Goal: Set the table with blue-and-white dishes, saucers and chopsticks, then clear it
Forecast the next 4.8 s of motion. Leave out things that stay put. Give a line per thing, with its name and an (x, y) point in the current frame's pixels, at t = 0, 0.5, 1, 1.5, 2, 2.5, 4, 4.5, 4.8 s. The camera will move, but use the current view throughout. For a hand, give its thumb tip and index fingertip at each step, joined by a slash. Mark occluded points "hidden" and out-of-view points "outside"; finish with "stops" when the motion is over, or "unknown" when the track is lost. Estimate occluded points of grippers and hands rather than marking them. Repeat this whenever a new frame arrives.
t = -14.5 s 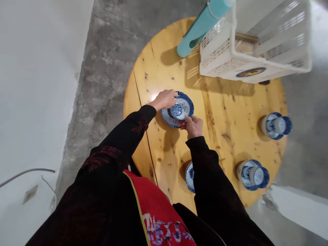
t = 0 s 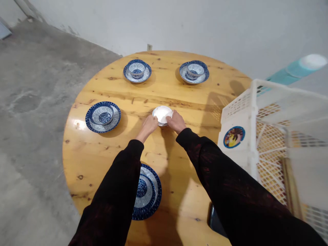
small white saucer: (162, 113) (164, 114) (169, 119) (175, 164) (181, 215) (178, 215) (175, 215) stops
left hand: (156, 117)/(159, 122) (142, 126)/(145, 128) (128, 154)/(134, 149) (150, 199)/(154, 190) (175, 235)/(176, 241) (169, 224)/(168, 237) outside outside outside
right hand: (167, 118)/(168, 115) (172, 117)/(170, 118) (176, 123)/(174, 123) (185, 169)/(184, 168) (191, 221)/(190, 217) (188, 223)/(188, 220) outside outside outside

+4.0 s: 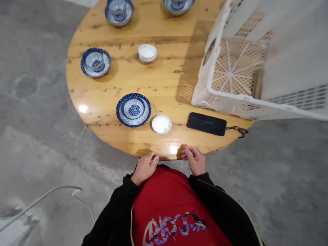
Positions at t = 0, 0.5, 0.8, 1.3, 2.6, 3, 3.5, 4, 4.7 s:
small white saucer: (148, 51) (148, 51) (148, 51) (148, 51) (148, 51) (148, 51) (147, 57) (131, 70) (109, 89)
left hand: (157, 156)/(158, 161) (157, 177)/(158, 177) (138, 175)/(141, 172) (72, 170)/(81, 167) (91, 88)/(98, 91) (97, 81)/(102, 86) (84, 67)/(93, 80) (91, 81)/(96, 91) (96, 84)/(97, 91)
right hand: (185, 149)/(184, 149) (176, 165)/(173, 162) (158, 160)/(156, 158) (99, 159)/(96, 159) (101, 94)/(101, 92) (135, 62)/(134, 64) (144, 61)/(142, 62) unknown

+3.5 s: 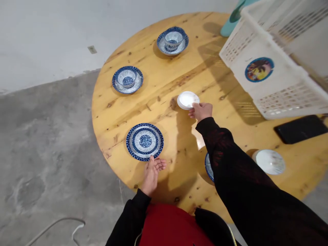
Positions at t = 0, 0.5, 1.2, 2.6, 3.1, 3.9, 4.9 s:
small white saucer: (189, 99) (184, 120) (178, 154) (176, 156) stops
left hand: (153, 155)/(160, 159) (169, 165)/(172, 168) (172, 163)/(173, 167) (167, 169)/(168, 175) (168, 199)/(169, 205) (87, 202)/(95, 199) (88, 138)/(92, 141)

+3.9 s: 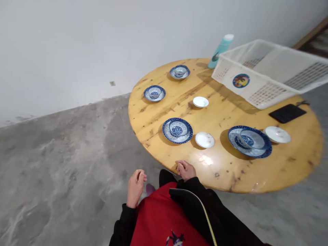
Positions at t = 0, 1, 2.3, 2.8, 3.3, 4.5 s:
small white saucer: (200, 101) (200, 101) (200, 101) (204, 100) (202, 98) (160, 108)
left hand: (143, 172)/(146, 174) (134, 127)/(135, 131) (138, 101)/(137, 106) (142, 103)/(140, 107) (145, 103)/(144, 106) (155, 105)/(151, 106)
right hand: (179, 164)/(176, 164) (146, 128)/(144, 129) (193, 101)/(192, 103) (202, 103)/(203, 106) (204, 99)/(200, 101) (160, 110)/(160, 112)

